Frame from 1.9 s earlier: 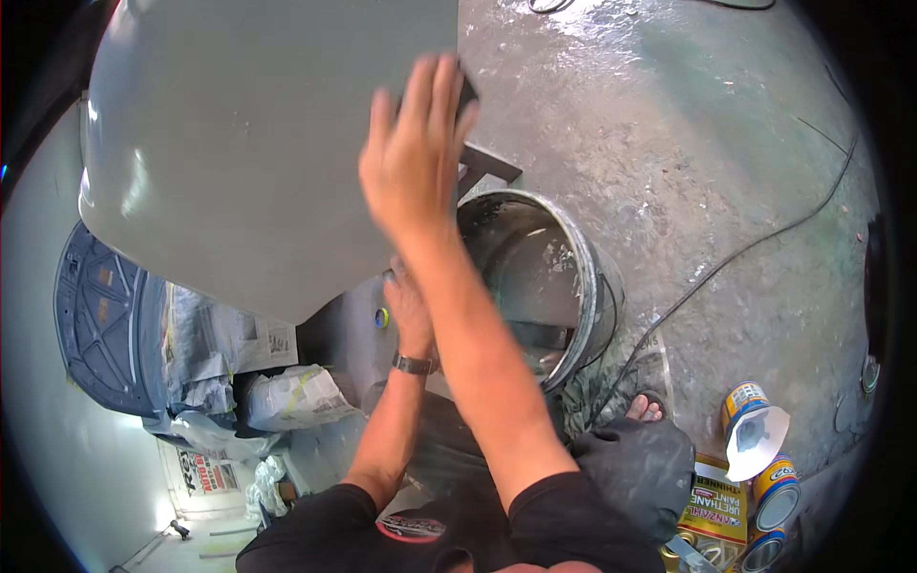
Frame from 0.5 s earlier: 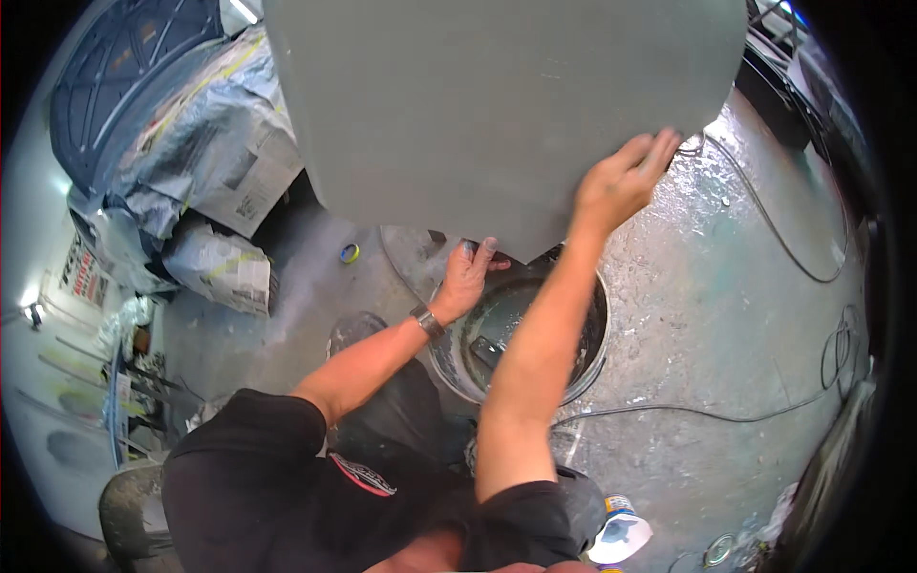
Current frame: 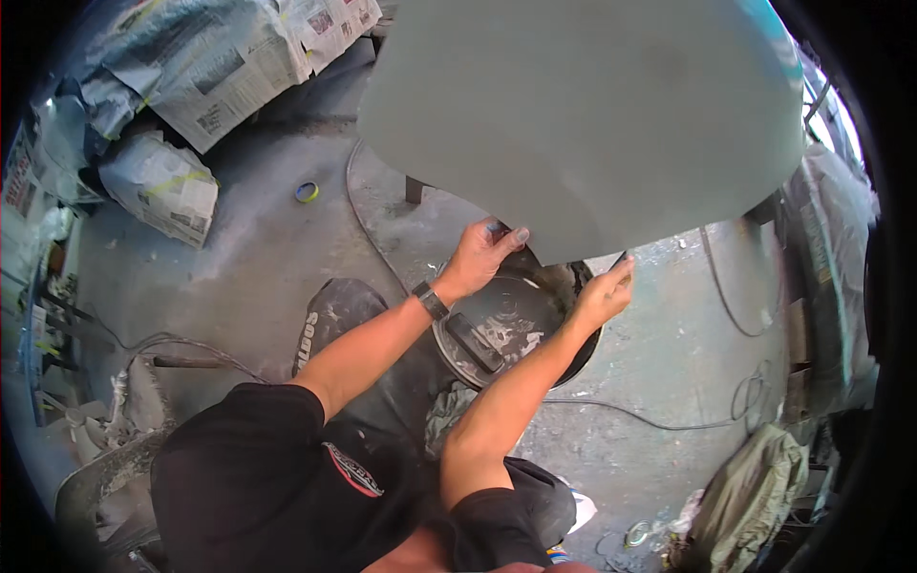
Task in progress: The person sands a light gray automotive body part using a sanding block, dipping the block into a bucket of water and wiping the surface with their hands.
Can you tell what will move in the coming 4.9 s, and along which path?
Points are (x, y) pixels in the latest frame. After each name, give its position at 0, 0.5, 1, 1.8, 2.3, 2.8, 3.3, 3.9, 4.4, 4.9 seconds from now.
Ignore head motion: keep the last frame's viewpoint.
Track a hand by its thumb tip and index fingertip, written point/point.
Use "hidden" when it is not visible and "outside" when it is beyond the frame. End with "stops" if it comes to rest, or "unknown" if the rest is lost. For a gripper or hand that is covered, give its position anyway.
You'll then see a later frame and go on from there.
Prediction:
black and yellow sanding block: (619, 262) hidden hidden hidden hidden (607, 282) (604, 282) (598, 288) (648, 303) (687, 321)
black water bucket: (513, 321) (513, 321) (527, 324) (534, 327) (527, 321) (522, 315) (522, 314) (511, 311) (573, 318) (652, 321)
left hand: (526, 228)/(528, 231) (537, 230)/(542, 240) (540, 230)/(546, 232) (440, 145)/(453, 135) (409, 137)/(438, 122) (402, 132)/(426, 119) (505, 168)/(463, 141) (437, 289)/(425, 289) (507, 295)/(497, 304) (617, 250)/(607, 264)
right hand: (633, 261)/(631, 254) (617, 271)/(616, 277) (609, 288)/(617, 273) (605, 292)/(607, 272) (598, 285)/(602, 276) (596, 275)/(606, 282) (595, 288)/(605, 282) (587, 296)/(594, 293) (644, 311)/(650, 304) (688, 328)/(704, 315)

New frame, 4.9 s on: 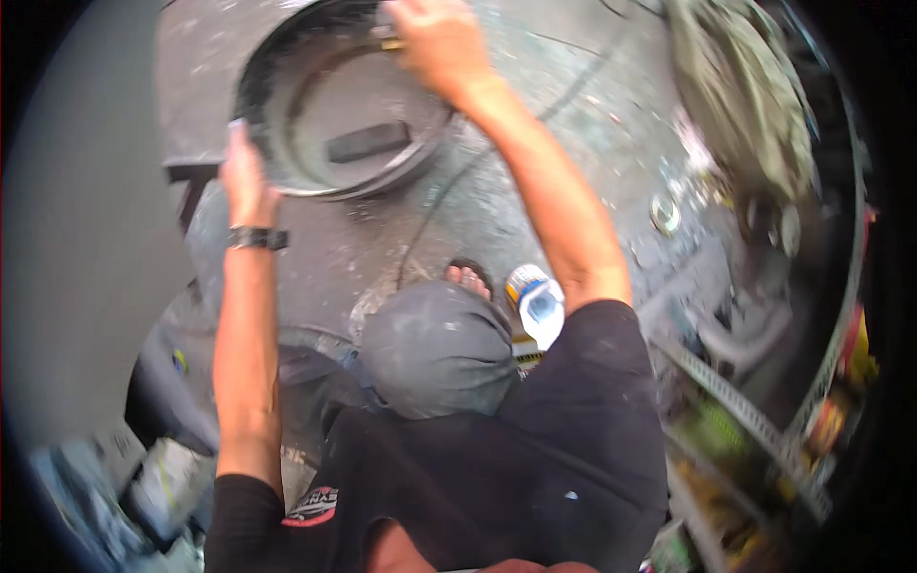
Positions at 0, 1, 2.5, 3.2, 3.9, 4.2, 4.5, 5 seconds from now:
black and yellow sanding block: (390, 34) (373, 94) hidden hidden hidden hidden hidden hidden
black water bucket: (348, 97) (346, 76) (343, 91) (346, 104) stops
left hand: (241, 121)/(265, 128) (247, 164)/(234, 184) (273, 168)/(255, 184) (357, 150)/(352, 154) (283, 128)/(292, 146) (65, 279)/(72, 351) unknown
right hand: (401, 35)/(399, 3) (385, 93)/(387, 84) (391, 151)/(387, 146) (359, 137)/(360, 135) (347, 142)/(346, 139) (336, 132)/(330, 128) (343, 117)/(340, 113) (363, 122)/(361, 121)

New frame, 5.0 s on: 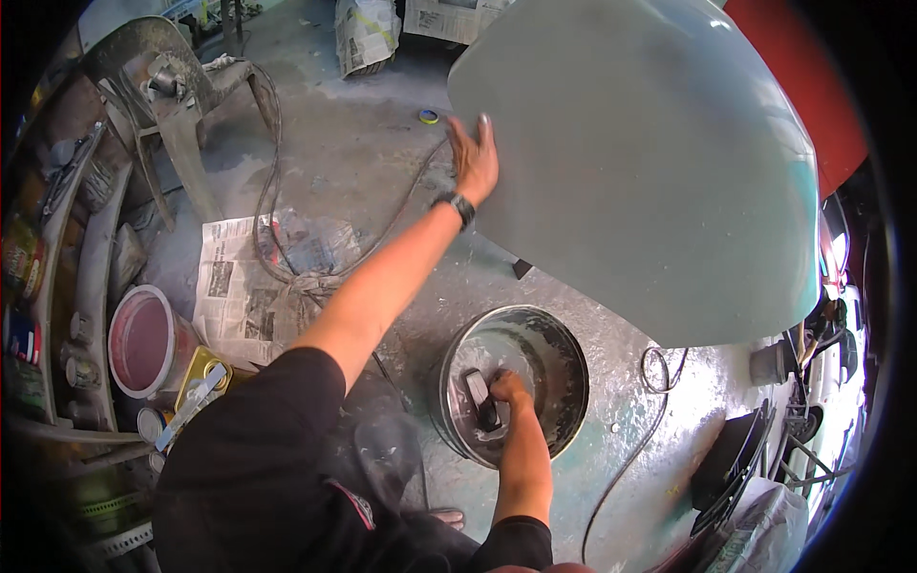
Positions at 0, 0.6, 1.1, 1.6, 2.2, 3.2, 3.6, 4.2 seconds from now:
black and yellow sanding block: hidden (547, 351) (635, 273) (588, 271) (576, 289) (649, 328) (645, 313) (654, 317)
left hand: (487, 118)/(452, 115) (484, 195)/(506, 206) (517, 243)/(545, 249) (511, 244)/(541, 246) (511, 244)/(544, 246) (512, 241)/(548, 247) (507, 240)/(544, 247) (496, 240)/(527, 243)
right hand: (493, 379)/(495, 376) (560, 347)/(560, 329) (609, 305)/(618, 265) (580, 306)/(584, 267) (567, 325)/(576, 289) (616, 340)/(627, 305) (606, 334)/(619, 298) (599, 307)/(660, 302)

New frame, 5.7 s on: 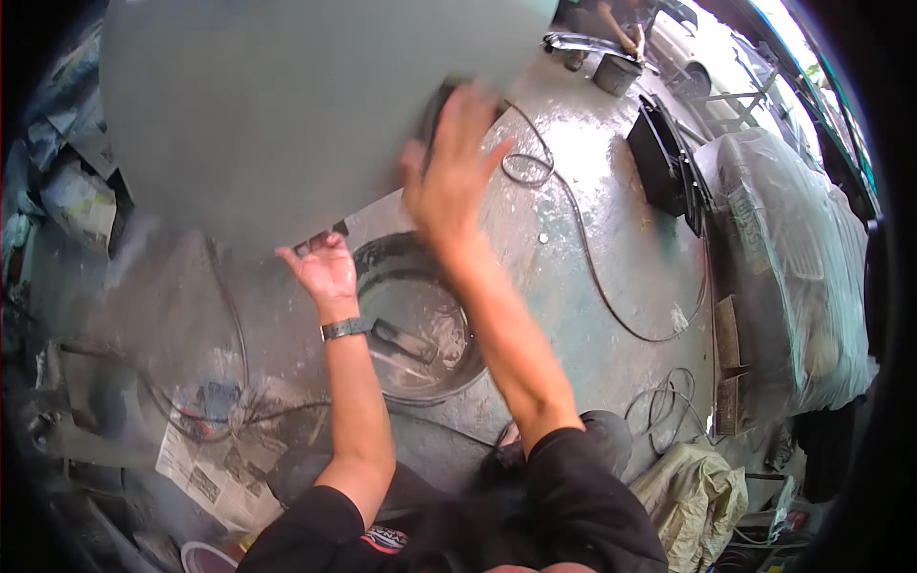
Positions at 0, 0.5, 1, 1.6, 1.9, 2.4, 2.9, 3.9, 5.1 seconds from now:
black and yellow sanding block: (458, 112) (507, 53) (445, 102) (411, 170) (417, 133) (400, 159) (464, 64) (439, 157) (411, 163)
left hand: (271, 250)/(292, 223) (279, 250)/(304, 219) (274, 250)/(298, 219) (294, 233)/(329, 202) (284, 241)/(319, 206) (289, 241)/(325, 204) (297, 243)/(333, 211) (285, 241)/(319, 208) (288, 240)/(323, 206)
right hand: (403, 154)/(452, 103) (435, 107)/(478, 55) (397, 147)/(439, 90) (375, 192)/(422, 137) (367, 164)/(425, 112) (361, 173)/(414, 119) (396, 127)/(463, 79) (402, 179)/(456, 132) (400, 180)/(415, 136)

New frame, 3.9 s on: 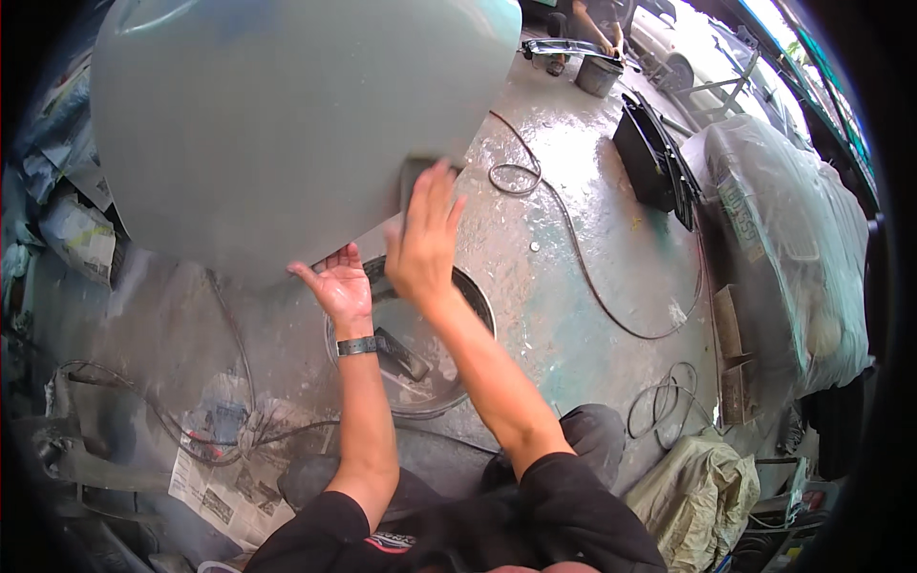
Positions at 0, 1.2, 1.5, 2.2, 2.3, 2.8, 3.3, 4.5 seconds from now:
black and yellow sanding block: (427, 182) (401, 188) (451, 90) (474, 59) (448, 90) (421, 186) (449, 150) (357, 227)
left hand: (288, 268)/(318, 234) (290, 267)/(322, 232) (296, 268)/(330, 234) (302, 267)/(337, 234) (295, 265)/(330, 231) (285, 265)/(317, 230) (295, 263)/(329, 228) (305, 262)/(340, 226)
right hand: (394, 205)/(442, 156) (392, 205)/(403, 162) (409, 145)/(436, 94) (409, 114)/(466, 59) (394, 144)/(446, 90) (400, 206)/(433, 158) (425, 189)/(455, 141) (403, 236)/(379, 208)

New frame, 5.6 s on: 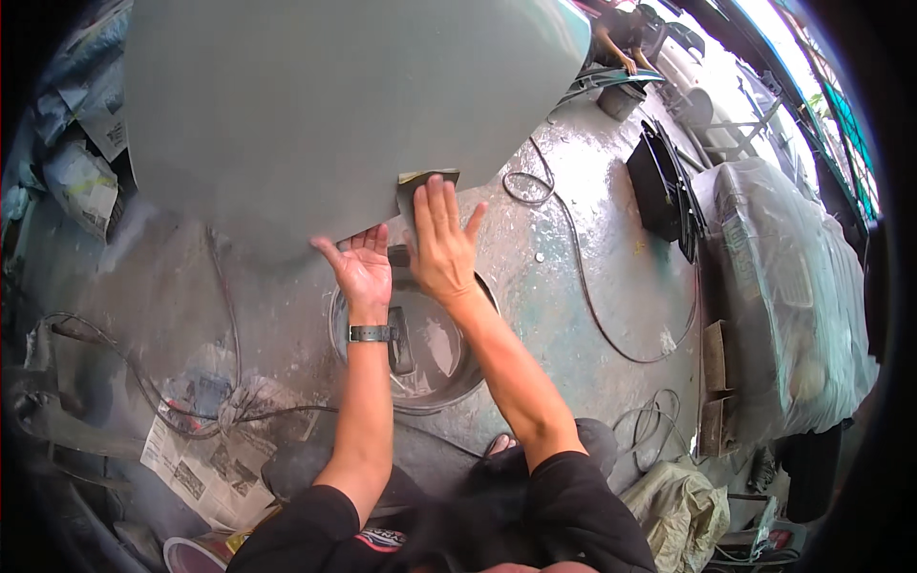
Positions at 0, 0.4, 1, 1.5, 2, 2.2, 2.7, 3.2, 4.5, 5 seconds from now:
black and yellow sanding block: (427, 193) (427, 187) (536, 58) (483, 136) (446, 215) (446, 199) (446, 142) (445, 55) (350, 150) (345, 124)
left hand: (312, 239)/(351, 207) (305, 240)/(344, 209) (314, 241)/(356, 211) (303, 238)/(343, 207) (301, 241)/(339, 208) (311, 243)/(354, 209) (299, 245)/(333, 208) (310, 242)/(349, 205) stops
right hand: (410, 218)/(433, 172) (393, 213)/(433, 159) (454, 116)/(522, 79) (460, 161)/(496, 118) (432, 253)/(441, 211) (409, 315)/(404, 287) (397, 337)/(402, 330) (418, 126)/(420, 82) (382, 143)/(374, 103) (371, 185)/(343, 158)

